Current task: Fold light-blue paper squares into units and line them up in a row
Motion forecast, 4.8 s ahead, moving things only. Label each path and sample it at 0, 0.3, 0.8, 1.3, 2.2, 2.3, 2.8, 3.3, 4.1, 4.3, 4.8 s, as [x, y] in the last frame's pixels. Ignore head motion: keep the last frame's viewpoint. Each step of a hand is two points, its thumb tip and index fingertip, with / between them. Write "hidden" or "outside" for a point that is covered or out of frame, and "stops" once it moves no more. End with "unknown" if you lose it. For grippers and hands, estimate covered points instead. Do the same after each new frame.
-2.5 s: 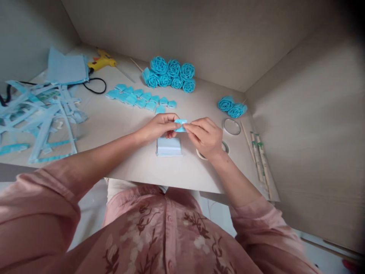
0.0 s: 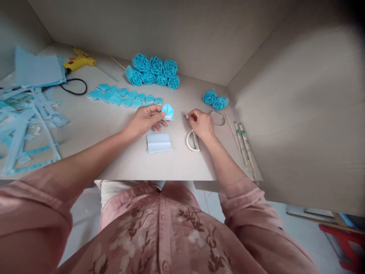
light-blue paper square folded into a petal: [168, 113] [167, 113] [170, 117] [171, 120] [171, 121] [171, 121] [170, 121] [171, 118] [173, 122] stops
left hand: [169, 114]/[166, 116] [169, 114]/[165, 116] [173, 117]/[171, 120] [173, 121]/[171, 124] [175, 121]/[172, 125] [174, 121]/[171, 126] [173, 119]/[173, 123] [172, 118]/[169, 123] [172, 125]/[164, 128] stops
right hand: [190, 117]/[187, 117] [192, 115]/[189, 116] [182, 114]/[176, 115] [182, 118]/[176, 117] [180, 118]/[175, 117] [180, 118]/[175, 118] [178, 120]/[172, 119] [179, 115]/[175, 103] [178, 115]/[175, 104] [178, 115]/[173, 106] [179, 113]/[174, 106]

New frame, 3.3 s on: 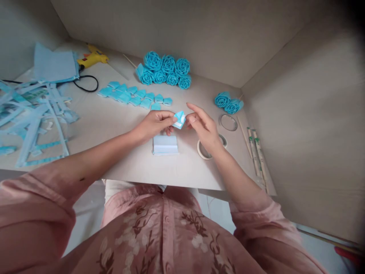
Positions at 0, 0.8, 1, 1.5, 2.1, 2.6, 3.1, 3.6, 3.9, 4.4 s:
light-blue paper square folded into a petal: [180, 120] [182, 124] [182, 124] [183, 126] [183, 124] [182, 118] [167, 111] stops
white-handled scissors: [204, 148] [204, 148] [204, 148] [204, 148] [204, 148] [204, 148] [204, 148] [210, 140] [217, 145] [238, 153]
left hand: [181, 120]/[177, 125] [181, 128]/[172, 131] [181, 128]/[172, 131] [180, 130]/[173, 133] [178, 124]/[174, 127] [160, 96]/[163, 100] [154, 99]/[159, 97] [160, 108]/[165, 105] [160, 107]/[164, 105] [162, 109]/[166, 108]
right hand: [189, 118]/[185, 104] [187, 118]/[185, 106] [188, 118]/[183, 108] [189, 115]/[184, 108] [192, 114]/[188, 107] [185, 115]/[184, 105] [182, 103]/[178, 95] [204, 148]/[205, 135] [212, 153]/[213, 139] [212, 159]/[207, 150]

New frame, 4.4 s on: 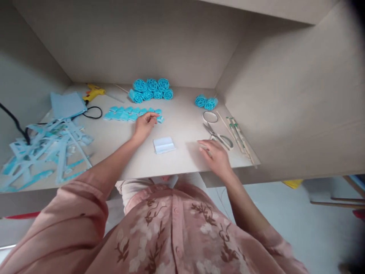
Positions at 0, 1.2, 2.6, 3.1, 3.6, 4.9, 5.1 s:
white-handled scissors: [217, 136] [217, 136] [217, 136] [217, 136] [217, 136] [199, 133] [189, 130]
thin white tape roll: [210, 117] [210, 117] [204, 110] [180, 115] [180, 119] [164, 113] [165, 114]
flat pale-blue paper square: [164, 143] [172, 125] [170, 136] hidden hidden hidden hidden
left hand: [156, 118]/[158, 117] [167, 128]/[169, 120] [167, 114]/[170, 111] [173, 114]/[173, 121] [178, 119]/[180, 123] [153, 99]/[164, 113] [155, 100]/[166, 115]
right hand: [202, 147]/[197, 141] [176, 121]/[175, 124] [210, 112]/[208, 115] [193, 106]/[186, 111] [184, 112]/[177, 116] [208, 135]/[190, 133] [197, 128]/[176, 131]

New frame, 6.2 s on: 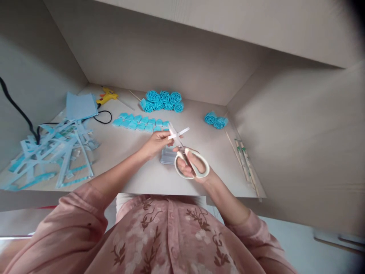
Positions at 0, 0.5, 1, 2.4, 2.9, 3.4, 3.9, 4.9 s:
white-handled scissors: [184, 151] [182, 166] [186, 158] [186, 157] [182, 166] [189, 159] [188, 158] [191, 155]
thin white tape roll: [179, 135] [174, 131] [175, 134] [185, 139] [179, 133] [176, 134] [175, 134] [182, 139]
left hand: [177, 136]/[176, 141] [169, 129]/[161, 142] [169, 124]/[164, 146] [177, 136]/[179, 137] [174, 135]/[172, 138] [171, 129]/[176, 137] [172, 129]/[176, 137] [177, 137]/[180, 147]
right hand: [187, 152]/[173, 154] [192, 175]/[174, 170] [194, 159]/[177, 160] [192, 163]/[176, 160] [191, 174]/[170, 171] [196, 159]/[179, 163] [197, 158]/[180, 161] [196, 154]/[179, 157]

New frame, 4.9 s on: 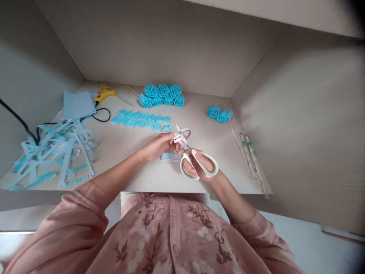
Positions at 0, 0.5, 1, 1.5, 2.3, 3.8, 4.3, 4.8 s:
white-handled scissors: [190, 152] [192, 160] [187, 167] [202, 154] [195, 157] [194, 155] [195, 148] [196, 148]
thin white tape roll: [182, 135] [175, 138] [177, 140] [173, 133] [182, 136] [178, 132] [172, 128] [168, 126]
left hand: [177, 133]/[181, 144] [173, 127]/[182, 142] [180, 140]/[178, 152] [173, 127]/[182, 134] [178, 133]/[185, 138] [172, 131]/[183, 131] [167, 122]/[179, 121] [170, 126]/[178, 120]
right hand: [198, 151]/[179, 155] [200, 161]/[183, 165] [181, 180]/[176, 173] [213, 155]/[191, 153] [202, 157]/[183, 161] [195, 161]/[182, 156] [186, 157]/[189, 146] [187, 155]/[190, 144]

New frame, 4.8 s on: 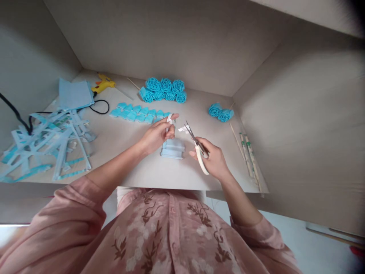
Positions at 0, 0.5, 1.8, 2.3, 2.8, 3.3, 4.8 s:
white-handled scissors: [197, 145] [197, 146] [191, 144] [189, 145] [188, 144] [197, 138] [206, 153]
thin white tape roll: [170, 122] [167, 121] [164, 118] [163, 120] [161, 117] [164, 119] [171, 128]
left hand: [173, 122]/[180, 116] [169, 122]/[181, 112] [180, 128]/[175, 106] [181, 130]/[176, 107] [178, 129]/[173, 105] [182, 131]/[176, 107] [176, 142]/[187, 119]
right hand: [188, 152]/[191, 141] [188, 151]/[190, 141] [191, 146]/[181, 143] [185, 149]/[180, 144] [179, 150]/[182, 141] [196, 139]/[189, 134] [215, 155]/[193, 156]

